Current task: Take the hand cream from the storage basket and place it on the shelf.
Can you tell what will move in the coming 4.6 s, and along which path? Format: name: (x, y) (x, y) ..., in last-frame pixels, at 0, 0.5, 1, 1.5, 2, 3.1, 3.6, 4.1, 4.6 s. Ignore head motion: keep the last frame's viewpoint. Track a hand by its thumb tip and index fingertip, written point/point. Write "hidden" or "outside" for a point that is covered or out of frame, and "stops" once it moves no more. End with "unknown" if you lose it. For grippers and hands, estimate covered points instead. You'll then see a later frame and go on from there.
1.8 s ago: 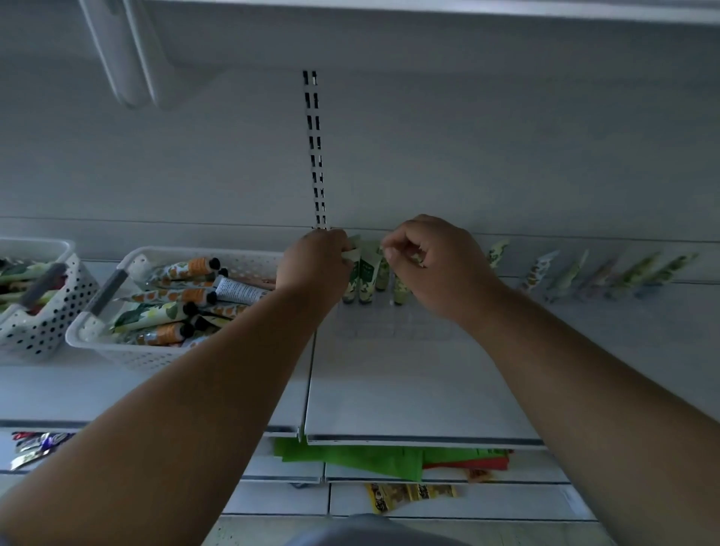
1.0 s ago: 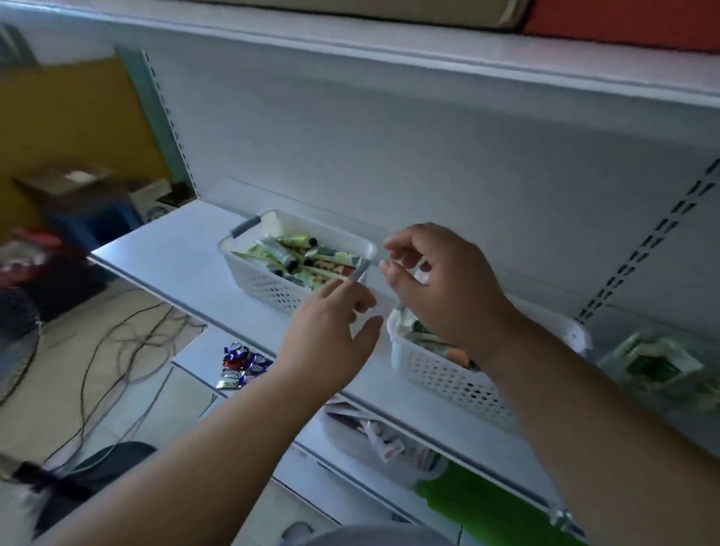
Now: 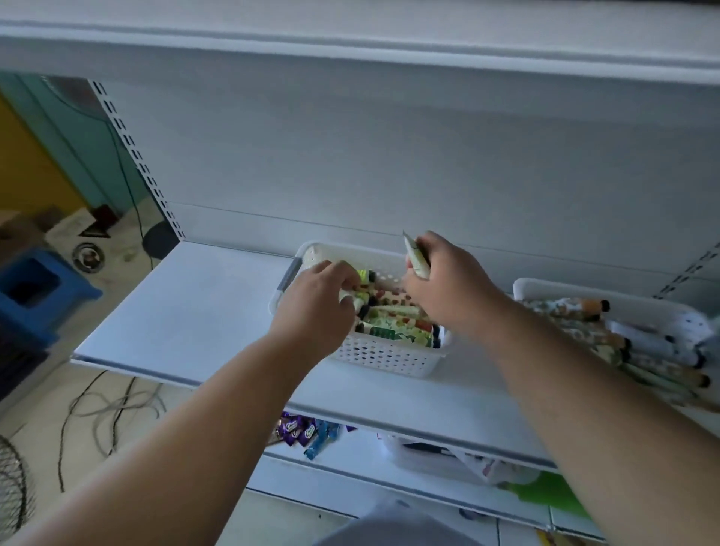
white and dark green hand cream tube: (417, 258) (477, 292) outside outside outside outside hidden hidden hidden
white and dark green hand cream tube: (352, 297) (378, 268) (582, 319) outside outside outside hidden hidden hidden
white and dark green hand cream tube: hidden hidden hidden hidden hidden hidden hidden (395, 325) (375, 297)
left hand: (345, 296)/(358, 279) (369, 270)/(370, 280) (585, 345)/(612, 304) outside outside outside outside (371, 353)/(376, 337) (319, 298)/(331, 283)
right hand: (402, 270)/(410, 264) (470, 257)/(471, 272) (714, 293)/(686, 296) outside outside outside outside (397, 330)/(392, 312) (372, 292)/(406, 312)

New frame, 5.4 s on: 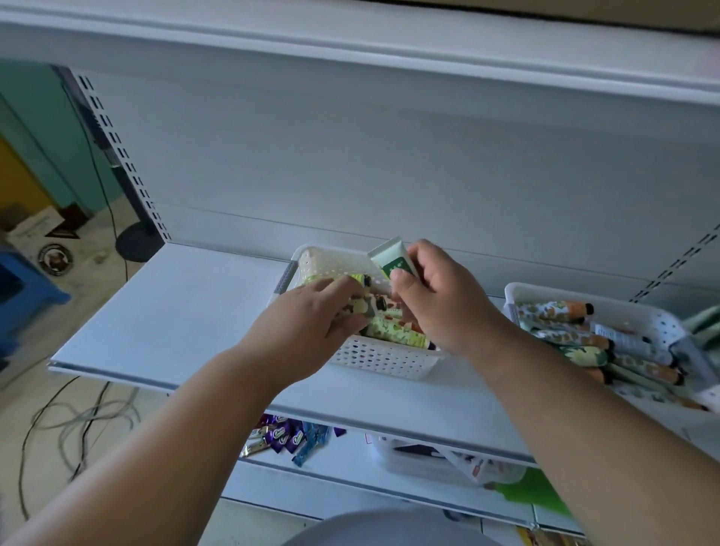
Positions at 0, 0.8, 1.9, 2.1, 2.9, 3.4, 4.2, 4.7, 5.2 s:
white and dark green hand cream tube: (397, 268) outside outside outside hidden hidden hidden hidden hidden
white and dark green hand cream tube: (359, 306) outside outside stops
lime green patterned hand cream tube: hidden hidden hidden hidden hidden (336, 285) (383, 260) (451, 280) outside
lime green patterned hand cream tube: hidden hidden hidden hidden hidden hidden (348, 299) (388, 279) outside
left hand: (365, 314)/(359, 297) outside outside outside (568, 386)/(555, 364) (308, 306)/(305, 292) (328, 310)/(343, 293) (366, 290)/(371, 286) outside
right hand: (393, 268)/(397, 274) outside outside outside (640, 342)/(640, 318) (344, 275)/(342, 261) (373, 286)/(385, 258) (434, 262)/(458, 278) outside

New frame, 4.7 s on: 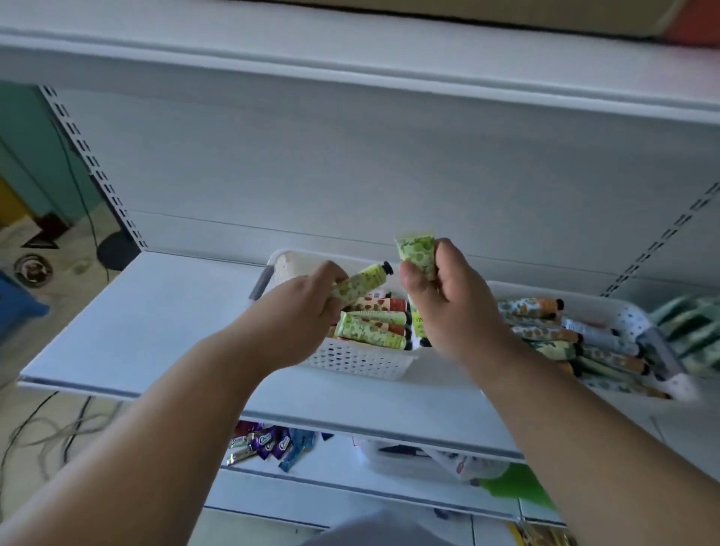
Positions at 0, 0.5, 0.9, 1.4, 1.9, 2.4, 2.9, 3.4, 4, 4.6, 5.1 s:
lime green patterned hand cream tube: (419, 281) outside outside outside outside outside outside outside outside hidden hidden
lime green patterned hand cream tube: (360, 283) (702, 400) outside outside outside outside outside outside outside hidden hidden
left hand: (338, 294)/(344, 289) (689, 403)/(690, 389) outside outside outside outside outside outside outside outside (443, 421)/(434, 407)
right hand: (401, 264)/(425, 280) outside outside outside outside outside outside outside outside outside (443, 336)/(442, 316)

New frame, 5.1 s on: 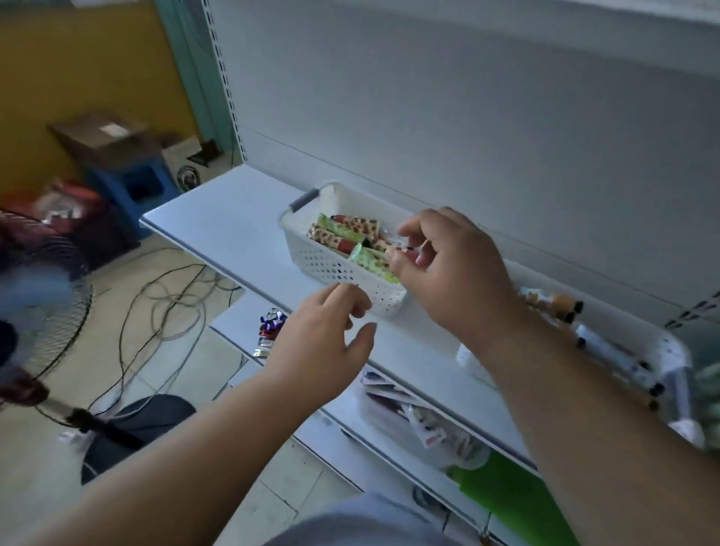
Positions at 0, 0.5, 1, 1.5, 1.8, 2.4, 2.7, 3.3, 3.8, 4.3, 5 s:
lime green patterned hand cream tube: (375, 263) (368, 264) (379, 180) (365, 207) (410, 240) outside outside outside outside outside hidden
lime green patterned hand cream tube: (341, 230) (341, 230) (341, 230) (352, 233) (390, 233) outside outside outside outside outside hidden
left hand: (373, 324)/(370, 310) (323, 255)/(320, 242) (334, 200)/(337, 189) (333, 218)/(335, 223) (375, 228)/(386, 225) outside outside outside outside outside outside
right hand: (393, 249)/(401, 235) (365, 257)/(369, 253) (373, 188)/(383, 175) (363, 192)/(361, 202) (416, 216)/(410, 232) outside outside outside outside outside outside

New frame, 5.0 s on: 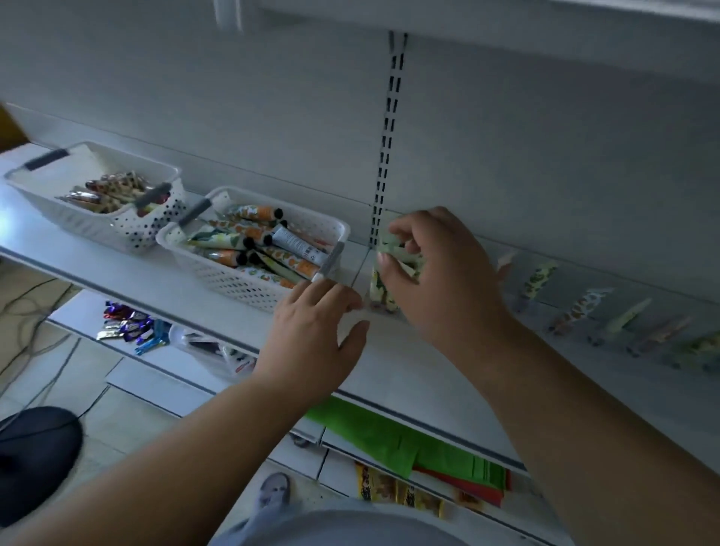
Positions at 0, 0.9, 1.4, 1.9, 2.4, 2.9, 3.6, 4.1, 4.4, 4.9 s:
strawberry patterned hand cream tube: hidden (53, 193) (64, 191) (53, 175) (65, 160) (163, 292) (475, 345) (507, 268) (493, 255) (485, 253)
lime green patterned hand cream tube: hidden hidden hidden hidden outside (117, 248) (402, 326) (432, 310) (446, 313) (438, 310)
left hand: (361, 320)/(355, 306) outside (3, 175)/(12, 168) (48, 181)/(32, 194) outside/(20, 138) (115, 261)/(148, 228) (397, 324)/(414, 309) (431, 300)/(432, 275) (446, 302)/(443, 276) (438, 301)/(438, 279)
right hand: (385, 255)/(394, 232) (55, 176)/(58, 172) (54, 180)/(69, 204) (63, 164)/(46, 173) (70, 137)/(65, 140) (169, 267)/(167, 253) (483, 328)/(486, 318) (518, 256)/(526, 247) (503, 240)/(508, 242) (498, 234)/(493, 231)

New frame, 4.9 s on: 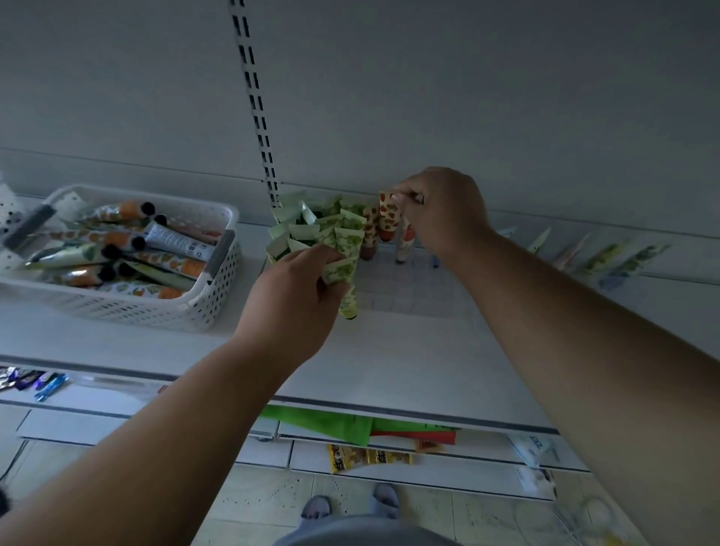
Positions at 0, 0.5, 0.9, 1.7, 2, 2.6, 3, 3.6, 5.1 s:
strawberry patterned hand cream tube: (389, 215) (389, 230) hidden hidden hidden hidden hidden hidden hidden
lime green patterned hand cream tube: (344, 288) (343, 284) (349, 277) (325, 263) (321, 272) hidden hidden hidden hidden
left hand: (342, 279)/(339, 254) (343, 275)/(342, 252) (349, 269)/(333, 234) (301, 336)/(294, 306) (298, 332)/(291, 304) (24, 367)/(2, 342) outside outside outside
right hand: (398, 192)/(394, 190) (397, 207)/(393, 210) (366, 230)/(368, 230) (333, 245)/(338, 247) (326, 249)/(330, 238) outside outside outside outside

